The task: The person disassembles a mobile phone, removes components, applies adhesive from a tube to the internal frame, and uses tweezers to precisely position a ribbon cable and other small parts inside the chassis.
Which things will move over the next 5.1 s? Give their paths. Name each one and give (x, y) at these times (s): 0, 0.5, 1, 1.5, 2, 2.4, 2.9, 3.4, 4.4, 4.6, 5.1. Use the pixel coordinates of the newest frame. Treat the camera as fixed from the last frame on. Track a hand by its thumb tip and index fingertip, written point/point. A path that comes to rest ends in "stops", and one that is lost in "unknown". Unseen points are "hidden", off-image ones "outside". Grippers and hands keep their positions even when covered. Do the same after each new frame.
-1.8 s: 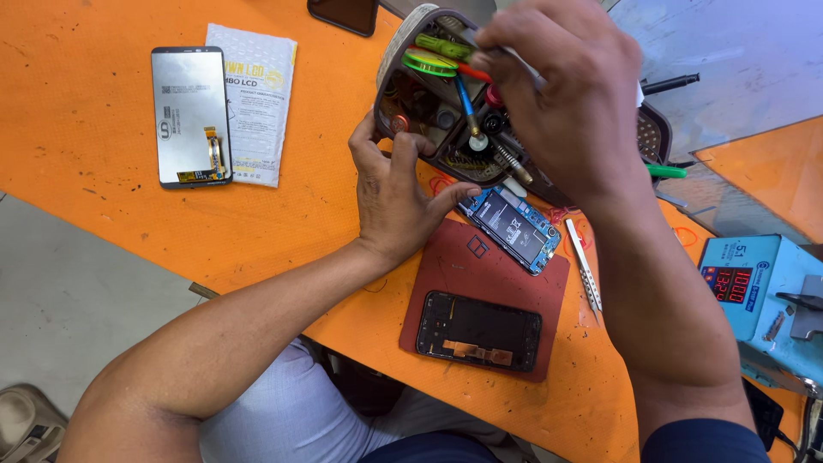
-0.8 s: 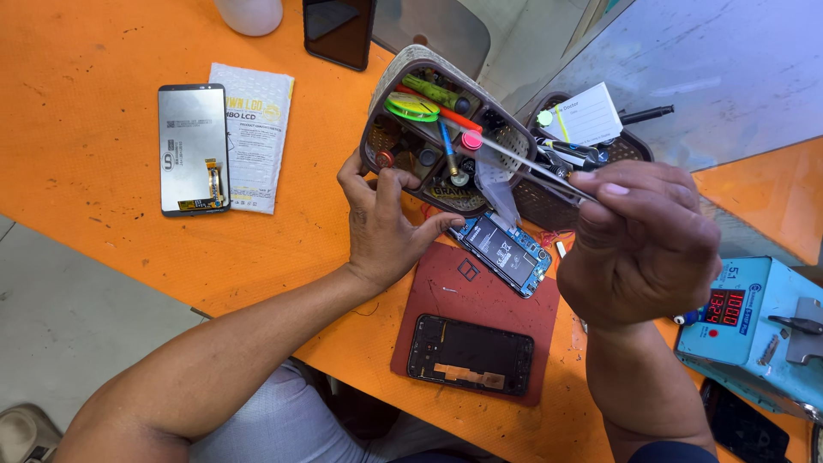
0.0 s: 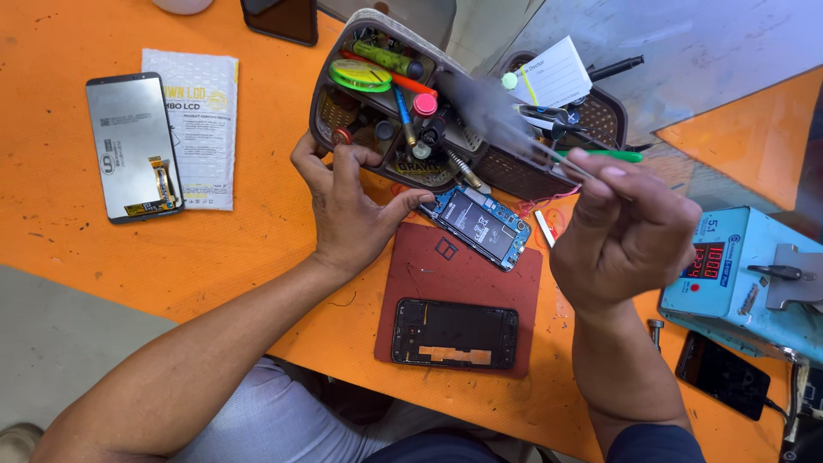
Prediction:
large brown tool caddy with grey rim: (401, 103) (399, 103) (399, 101) (405, 108) (406, 109) (407, 110) (406, 102) (398, 86) (386, 76) (394, 73) (394, 73)
long steel tweezers: (566, 165) (515, 157) (533, 147) (510, 229) (496, 212) (457, 203) (477, 215) (376, 154) (748, 245) (712, 258) (620, 272)
clear plastic film: (486, 109) (476, 112) (475, 100) (457, 148) (457, 148) (457, 148) (457, 148) (511, 192) (591, 257) (600, 263) (584, 274)
left hand: (430, 195)/(367, 153) (429, 196)/(366, 153) (430, 196)/(367, 155) (432, 195)/(370, 151) (432, 192)/(371, 150) (432, 193)/(371, 150) (433, 196)/(371, 153) (418, 190)/(378, 146) (405, 149)/(366, 96) (450, 173)/(446, 135) (530, 188)/(497, 166)
right hand: (588, 189)/(617, 179) (513, 167)/(532, 167) (545, 159)/(582, 158) (525, 248)/(560, 243) (497, 219)/(531, 213) (452, 210)/(468, 202) (477, 222)/(504, 219) (383, 161)/(385, 157) (779, 249)/(791, 251) (744, 269)/(743, 253) (627, 269)/(635, 268)

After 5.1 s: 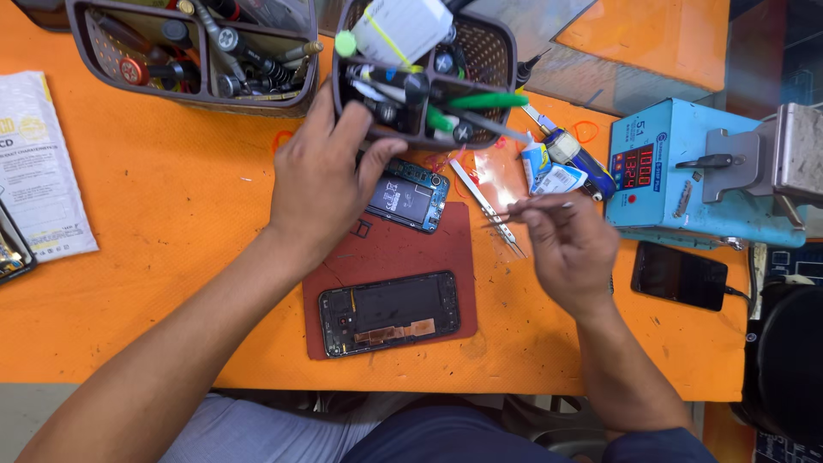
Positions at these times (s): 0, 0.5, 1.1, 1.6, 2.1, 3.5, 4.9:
dark brown basket with notepad and tools: (424, 77) (426, 104) (425, 114) (426, 119) (427, 127) hidden hidden
long steel tweezers: (530, 212) (623, 233) (543, 230) (584, 227) (586, 165) hidden hidden
steel tweezers with perforated grip: (485, 206) (485, 206) (485, 206) (485, 206) (485, 206) (485, 206) (433, 266)
left hand: (405, 145)/(363, 130) (395, 175)/(356, 166) (392, 183)/(351, 168) (388, 188)/(351, 170) (394, 189)/(351, 176) unknown
right hand: (535, 208)/(543, 204) (608, 224)/(630, 217) (509, 222)/(544, 205) (540, 209)/(579, 195) (538, 144)/(567, 135) (459, 281)/(460, 275) (382, 266)/(378, 252)

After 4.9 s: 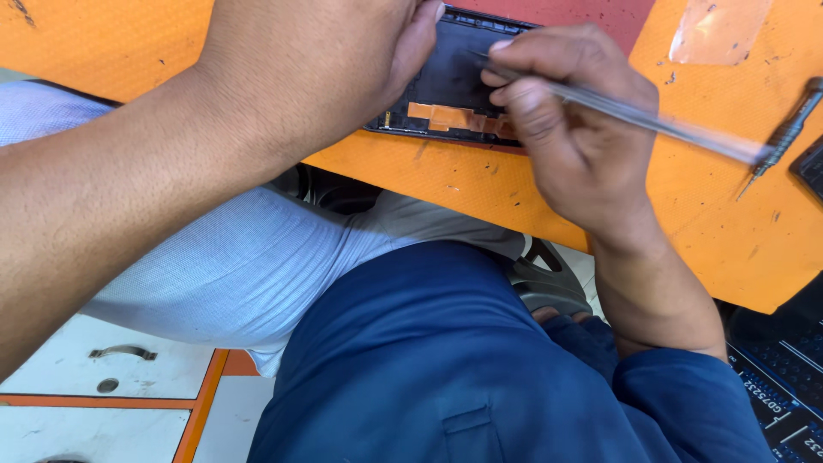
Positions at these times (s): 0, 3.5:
steel tweezers with perforated grip: (624, 112) (596, 107)
right hand: (521, 86)/(517, 58) (511, 56)/(512, 53)

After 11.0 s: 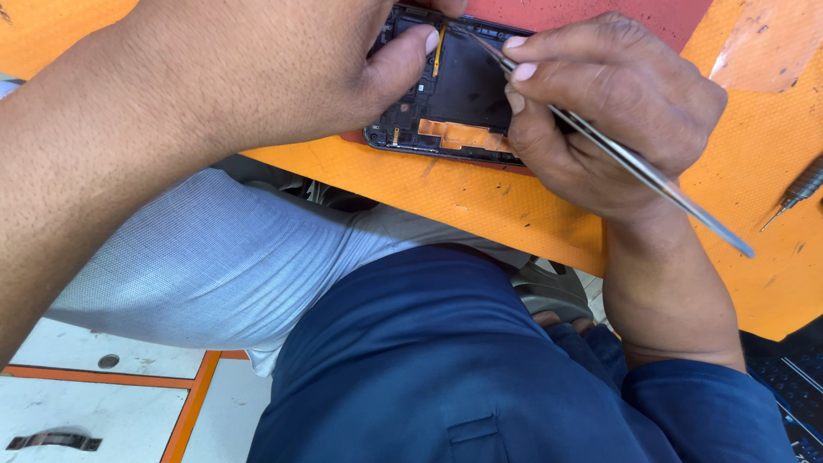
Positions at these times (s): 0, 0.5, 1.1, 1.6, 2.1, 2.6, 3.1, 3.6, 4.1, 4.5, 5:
steel tweezers with perforated grip: (607, 141) (635, 129) (697, 63) (648, 67) (703, 161) (783, 12) (703, 16) stops
small orange ribbon cable: (438, 49) (438, 49) (491, 48) (548, 90) (535, 104) (518, 66) (500, 25) hidden hidden hidden hidden
blue and white glue tube: hidden hidden hidden outside outside outside outside outside (649, 100) (627, 93) (583, 95)
right hand: (535, 73)/(534, 81) (538, 62)/(556, 71) (623, 51)/(662, 39) (632, 72)/(624, 60) (603, 127)/(638, 111) (725, 114)/(743, 113) outside outside (668, 120)/(654, 76) (567, 149)/(596, 58) (534, 151)/(560, 67)

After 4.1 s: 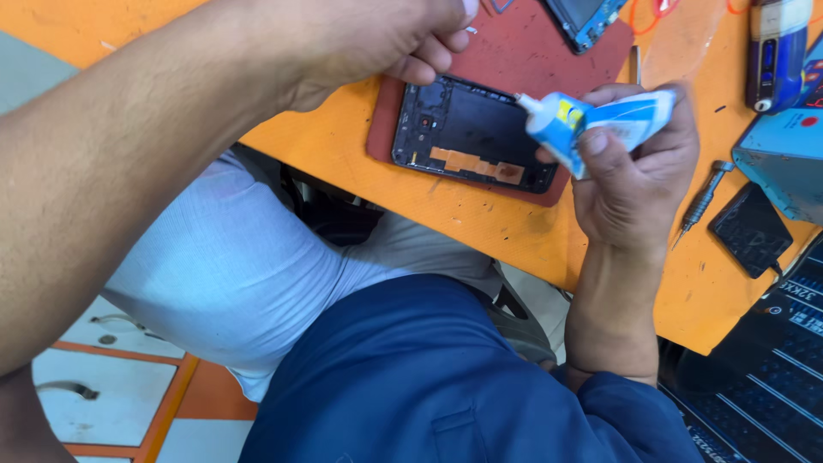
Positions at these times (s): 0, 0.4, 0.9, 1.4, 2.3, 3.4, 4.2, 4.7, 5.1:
small orange ribbon cable: hidden hidden hidden hidden hidden hidden (515, 48) (533, 79) (529, 68)
blue and white glue tube: (598, 122) (582, 114) (549, 112) (528, 106) (536, 73) (547, 94) (701, 71) stops
left hand: (472, 11)/(468, 35) (472, 24)/(457, 58) (466, 31)/(454, 64) (459, 36)/(452, 64) (456, 42)/(457, 61) (461, 46)/(457, 62) (506, 46)/(499, 43) (522, 66)/(524, 52) (519, 78)/outside
right hand: (612, 122)/(601, 95) (541, 140)/(560, 78) (518, 139)/(535, 83) (491, 101)/(508, 80) (503, 72)/(521, 51) (536, 89)/(537, 67) (524, 103)/(559, 77) (532, 104)/(543, 81) (545, 94)/(541, 83)

